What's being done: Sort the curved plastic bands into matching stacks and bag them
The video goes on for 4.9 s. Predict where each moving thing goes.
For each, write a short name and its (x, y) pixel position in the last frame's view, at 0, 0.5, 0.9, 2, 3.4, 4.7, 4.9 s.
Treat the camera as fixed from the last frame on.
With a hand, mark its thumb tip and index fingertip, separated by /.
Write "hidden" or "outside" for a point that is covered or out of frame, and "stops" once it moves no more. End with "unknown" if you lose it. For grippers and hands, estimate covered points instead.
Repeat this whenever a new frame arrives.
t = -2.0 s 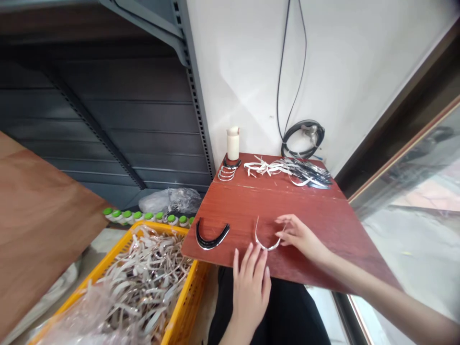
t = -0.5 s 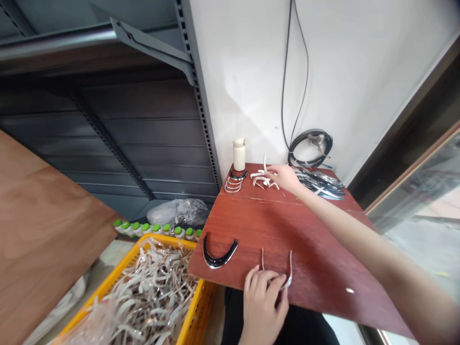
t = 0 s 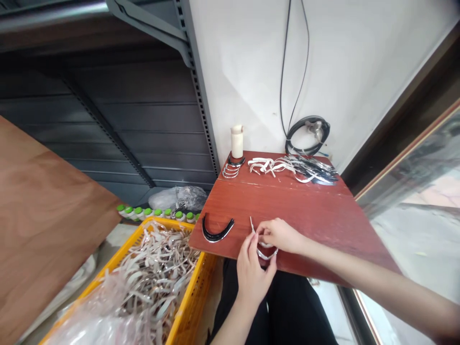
white curved plastic band: (259, 241) (265, 255) hidden hidden hidden hidden hidden
bunch of cream curved bands: hidden hidden (269, 165) hidden (307, 221) (311, 219) (319, 213)
left hand: (269, 253)/(257, 235) (269, 255)/(270, 249) (269, 255)/(273, 257) stops
right hand: (261, 239)/(258, 240) (269, 249)/(269, 254) (270, 166)/(268, 166) unknown

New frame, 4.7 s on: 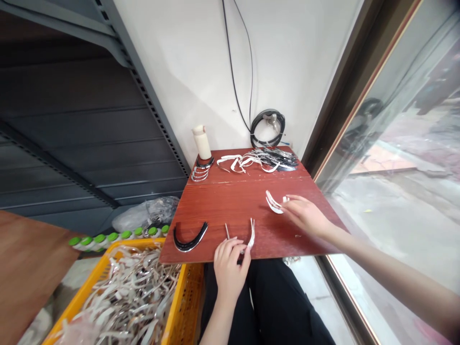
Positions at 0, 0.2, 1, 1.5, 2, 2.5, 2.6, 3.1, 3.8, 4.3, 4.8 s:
bunch of cream curved bands: (275, 206) (280, 199) (274, 200) (290, 204) (291, 206) (286, 203) (282, 204) (298, 218) (307, 237) stops
right hand: (285, 209)/(279, 211) (289, 200)/(282, 198) (284, 210)/(275, 207) (295, 201)/(289, 199) (288, 202)/(290, 205) (282, 197)/(285, 200) (281, 200)/(283, 203) (301, 212)/(299, 205) (316, 241)/(316, 249) (278, 180)/(277, 181) (266, 167)/(267, 170)

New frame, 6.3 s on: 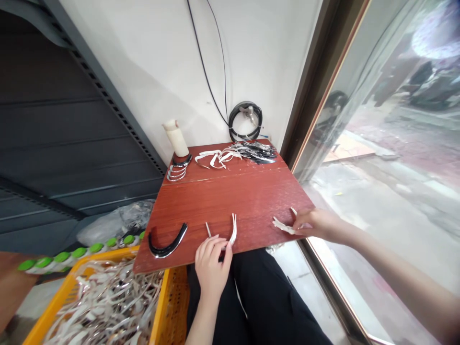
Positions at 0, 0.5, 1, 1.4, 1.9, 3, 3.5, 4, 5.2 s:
bunch of cream curved bands: (289, 229) (289, 229) (289, 229) (289, 229) (289, 229) (289, 229) (289, 229) (273, 221) (277, 224)
cream curved plastic band: hidden hidden (212, 159) (209, 158) (220, 175) (276, 217) (276, 218) (272, 219) hidden

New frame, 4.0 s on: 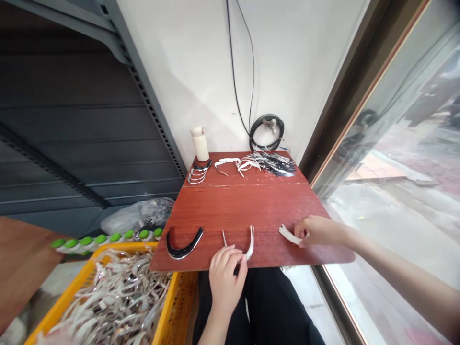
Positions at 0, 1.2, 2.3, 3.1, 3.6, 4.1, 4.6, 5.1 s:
white curved plastic band: hidden (250, 160) (236, 240) hidden hidden hidden hidden hidden
white curved plastic band: hidden hidden hidden (244, 164) (246, 161) (232, 195) (237, 239) (240, 251)
left hand: (242, 258)/(245, 259) (240, 258)/(244, 259) (239, 257)/(233, 243) (238, 256)/(243, 254) (237, 256)/(242, 253) (239, 258)/(242, 253) (240, 258)/(242, 252) (241, 257)/(239, 248)
right hand: (302, 242)/(302, 242) (252, 159)/(251, 162) (239, 241)/(241, 238) (251, 173)/(251, 175) (251, 159)/(252, 160) (244, 175)/(245, 178) (230, 225)/(228, 217) (244, 251)/(243, 253)

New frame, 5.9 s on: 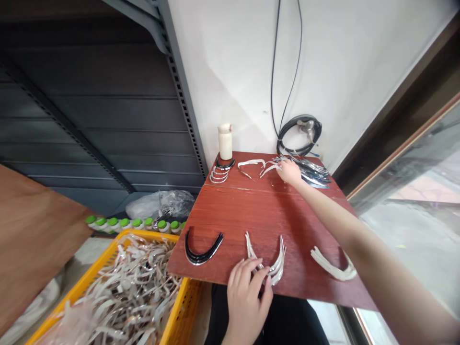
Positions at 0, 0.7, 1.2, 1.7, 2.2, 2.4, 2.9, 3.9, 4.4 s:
white curved plastic band: (274, 167) (276, 175) (291, 202) (269, 251) (276, 271) (275, 267) (274, 259) hidden hidden
white curved plastic band: hidden (274, 164) (274, 164) (274, 164) (274, 164) (274, 164) (273, 163) (266, 256) (267, 270)
left hand: (264, 277)/(270, 271) (264, 277)/(270, 272) (265, 278)/(270, 273) (265, 279)/(268, 269) (265, 278)/(270, 263) (266, 278)/(272, 265) (265, 277)/(271, 264) (266, 279)/(271, 266) (267, 279)/(266, 261)
right hand: (278, 169)/(278, 166) (278, 175)/(280, 178) (275, 198)/(275, 194) (271, 245)/(268, 243) (270, 236)/(268, 233) (279, 183)/(278, 182) (279, 163)/(279, 165) (260, 240)/(251, 241) (269, 267)/(268, 268)

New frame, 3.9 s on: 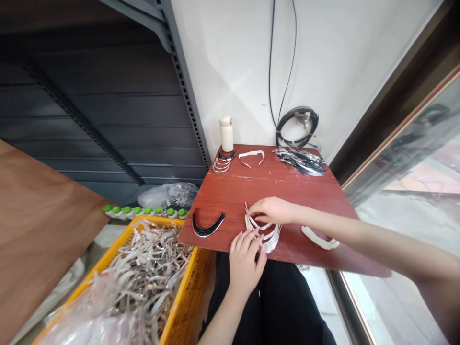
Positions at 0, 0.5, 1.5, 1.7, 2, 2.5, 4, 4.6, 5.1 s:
stack of white curved bands: (270, 244) (266, 247) (261, 250) (261, 250) (260, 249) (260, 242) hidden hidden (258, 255)
white curved plastic band: (259, 227) (259, 237) hidden hidden hidden hidden hidden hidden hidden
small clear plastic bag: hidden hidden hidden hidden hidden hidden outside (80, 319) (93, 283)
left hand: (260, 247)/(265, 237) (261, 247)/(260, 232) (260, 253)/(258, 237) (260, 253)/(258, 236) (261, 252)/(258, 236) (262, 251)/(257, 234) (103, 343)/(87, 340) unknown
right hand: (256, 217)/(248, 218) (263, 237)/(262, 239) (262, 251)/(264, 247) (262, 248)/(266, 246) (263, 247)/(266, 245) (267, 250)/(266, 249) unknown

